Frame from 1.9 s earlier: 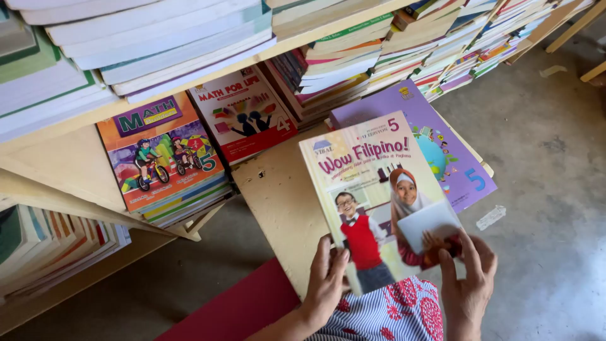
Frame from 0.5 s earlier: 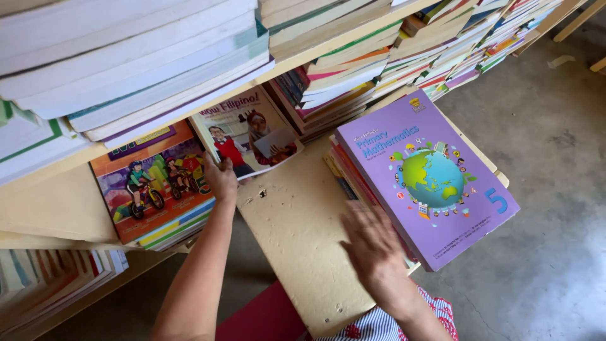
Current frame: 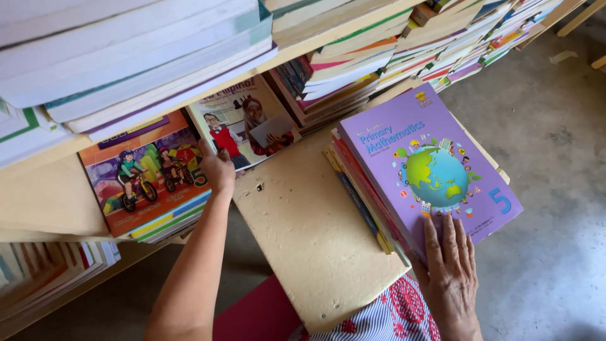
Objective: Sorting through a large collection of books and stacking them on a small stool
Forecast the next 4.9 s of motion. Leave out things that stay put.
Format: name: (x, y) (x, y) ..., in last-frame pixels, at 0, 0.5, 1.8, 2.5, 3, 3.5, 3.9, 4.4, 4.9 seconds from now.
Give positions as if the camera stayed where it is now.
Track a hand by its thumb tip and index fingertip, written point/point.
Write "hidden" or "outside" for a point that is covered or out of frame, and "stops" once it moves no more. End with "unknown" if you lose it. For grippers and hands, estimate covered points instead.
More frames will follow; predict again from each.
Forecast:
Wow Filipino 5 textbook: (242, 119) (236, 130) stops
purple Primary Mathematics textbook: (431, 172) (429, 170) (252, 232) (166, 207) (144, 167) (150, 165) (147, 175) stops
Science, Health and Environment parrot textbook: hidden hidden (423, 184) (423, 184) (423, 184) (423, 184) (423, 184) (423, 192) (412, 225)
left hand: (221, 152)/(202, 138) (324, 203)/(322, 205) (223, 283)/(224, 267) (233, 256)/(211, 232) (189, 204)/(176, 186) (181, 213)/(176, 184) (302, 212)/(303, 200) (404, 238)/(401, 239) (397, 243)/(396, 253)
right hand: (409, 251)/(428, 220) (418, 245)/(430, 222) (321, 264)/(318, 242) (250, 217)/(249, 207) (218, 195)/(223, 158) (227, 216)/(212, 193) (386, 233)/(415, 196) (413, 246)/(423, 219) (395, 273)/(403, 247)

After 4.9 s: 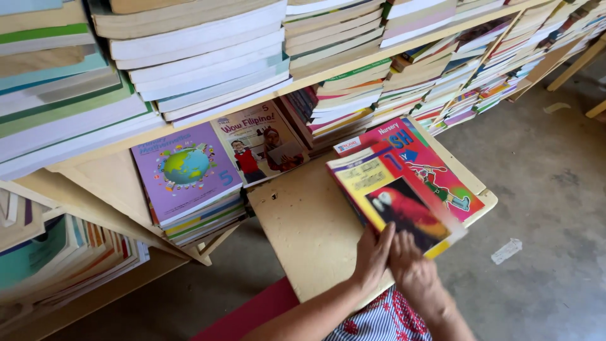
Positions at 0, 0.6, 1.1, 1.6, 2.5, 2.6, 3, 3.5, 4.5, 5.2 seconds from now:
Science, Health and Environment parrot textbook: (398, 201) (296, 218) (284, 184) (273, 145) (265, 136) (268, 134) (267, 137) (267, 137) hidden hidden
red English This Way book: (424, 169) (424, 169) (424, 169) (424, 169) (411, 169) (417, 170) (405, 184) (382, 220) (269, 150) (274, 143)
left hand: (392, 228)/(392, 240) (283, 238)/(283, 241) (262, 212)/(261, 215) (254, 163)/(247, 166) (277, 164)/(251, 148) (273, 162)/(249, 150) (316, 211)/(321, 207) (369, 285)/(372, 266) (262, 187)/(255, 178) (248, 174)/(245, 171)
right hand: (391, 256)/(396, 230) (339, 263)/(328, 239) (315, 240)/(309, 214) (301, 193)/(286, 177) (403, 238)/(417, 209) (408, 237)/(423, 210) (401, 248)/(409, 233) (365, 296)/(371, 263) (299, 189)/(291, 174) (345, 206)/(343, 177)

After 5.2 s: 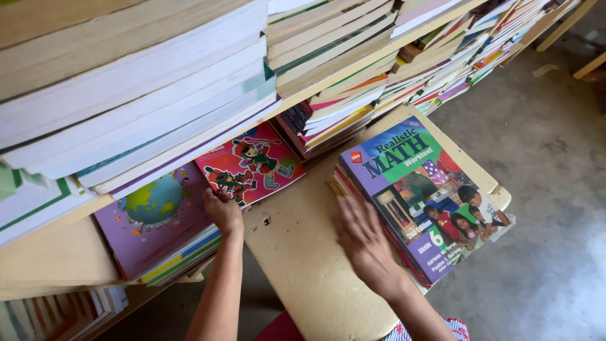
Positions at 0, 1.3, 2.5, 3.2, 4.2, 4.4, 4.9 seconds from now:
red English This Way book: (248, 161) (236, 163) hidden hidden hidden hidden hidden
Realistic Math 6 textbook: (426, 196) (440, 236) (243, 171) (248, 158) (243, 163) stops
yellow Gintong Sinag 2 textbook: hidden hidden (413, 201) (413, 201) (396, 247) (385, 263) (259, 222)
left hand: (222, 194)/(218, 190) (418, 253)/(410, 257) (222, 196)/(215, 194) (218, 180)/(215, 181) (389, 300)/(385, 291) (347, 299)/(345, 275) (239, 256)/(233, 243)
right hand: (338, 239)/(333, 207) (412, 269)/(413, 247) (313, 228)/(300, 216) (397, 264)/(399, 236) (389, 332)/(391, 304) (392, 331)/(384, 301) (299, 259)/(288, 233)

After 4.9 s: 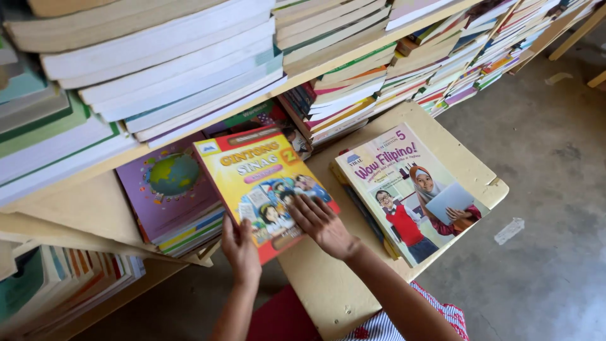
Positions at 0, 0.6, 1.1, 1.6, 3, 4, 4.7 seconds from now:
yellow Gintong Sinag 2 textbook: (265, 189) (261, 137) (263, 131) (252, 135) hidden hidden hidden
Wow Filipino 5 textbook: (412, 192) (412, 192) (416, 175) (389, 216) (262, 137) (256, 131) (256, 131)
Science for Smart Learners orca textbook: hidden hidden hidden (408, 170) (408, 170) (392, 212) (263, 212)
left hand: (246, 222)/(241, 211) (229, 152)/(227, 152) (246, 155)/(228, 153) (373, 277)/(356, 250) (237, 155)/(231, 155) (386, 267)/(381, 260) (241, 266)/(240, 252)
right hand: (299, 228)/(291, 203) (393, 252)/(393, 215) (413, 248)/(420, 227) (377, 296)/(382, 272) (384, 231)/(381, 200) (383, 278)/(393, 263) (330, 256)/(315, 231)

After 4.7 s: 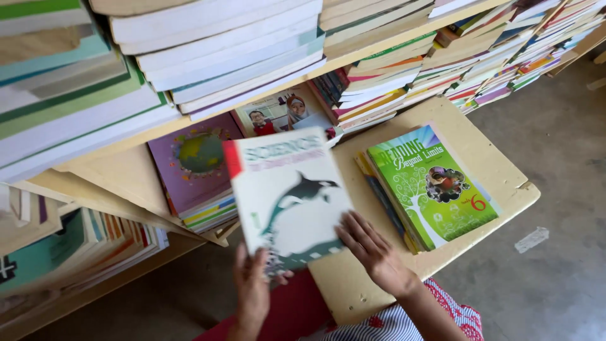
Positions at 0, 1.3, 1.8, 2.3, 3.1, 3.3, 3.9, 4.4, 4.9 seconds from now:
Science for Smart Learners orca textbook: (289, 201) (209, 159) stops
green Reading Beyond Limits textbook: (433, 186) (432, 183) (417, 212) (344, 201) (293, 116) stops
Wow Filipino 5 textbook: hidden hidden (439, 181) (439, 181) (439, 181) (439, 181) (437, 176) (414, 231) (331, 210)
left hand: (263, 251)/(262, 239) (309, 223)/(301, 209) (411, 250)/(408, 266) (316, 246)/(311, 231) (276, 136)/(273, 141) (273, 131)/(271, 136) (368, 197)/(359, 200) (386, 273)/(382, 264) (297, 254)/(295, 241)
right hand: (352, 250)/(339, 224) (418, 246)/(425, 216) (406, 271)/(407, 251) (402, 289)/(411, 253) (415, 251)/(425, 219) (414, 253)/(424, 220) (420, 237)/(418, 214) (417, 306)/(421, 272) (390, 244)/(391, 226)

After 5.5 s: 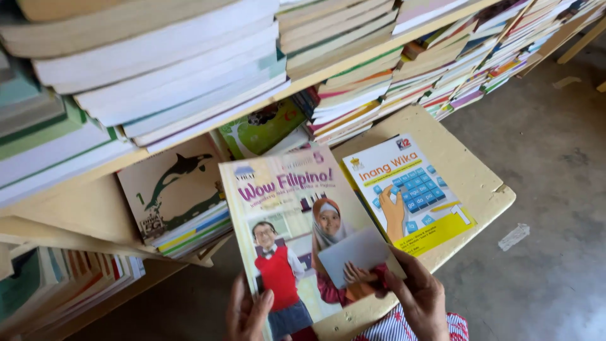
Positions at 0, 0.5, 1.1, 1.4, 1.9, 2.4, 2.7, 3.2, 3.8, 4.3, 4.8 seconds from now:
Wow Filipino 5 textbook: (311, 242) (262, 140) (259, 135) (260, 133) (262, 143) (265, 146) stops
white and yellow Inang Wika textbook: (409, 194) (409, 194) (409, 194) (409, 194) (409, 194) (409, 194) (406, 195) (400, 233) (367, 250) (205, 203) (184, 191)
left hand: (267, 297)/(260, 267) (223, 150)/(219, 140) (234, 147)/(206, 138) (236, 143)/(212, 138) (241, 161)/(225, 155) (268, 163)/(244, 150) (386, 244)/(384, 254) (392, 263)/(396, 275) (328, 285)/(322, 263) (172, 245)/(169, 234) (148, 217)/(146, 210)
right hand: (388, 279)/(390, 252) (384, 269)/(384, 247) (390, 271)/(388, 253) (389, 269)/(388, 252) (388, 268)/(387, 249) (400, 261)/(407, 235) (394, 250)/(398, 227) (393, 291)/(393, 269) (399, 304)/(410, 272) (391, 265)/(396, 239) (397, 257)/(405, 228)

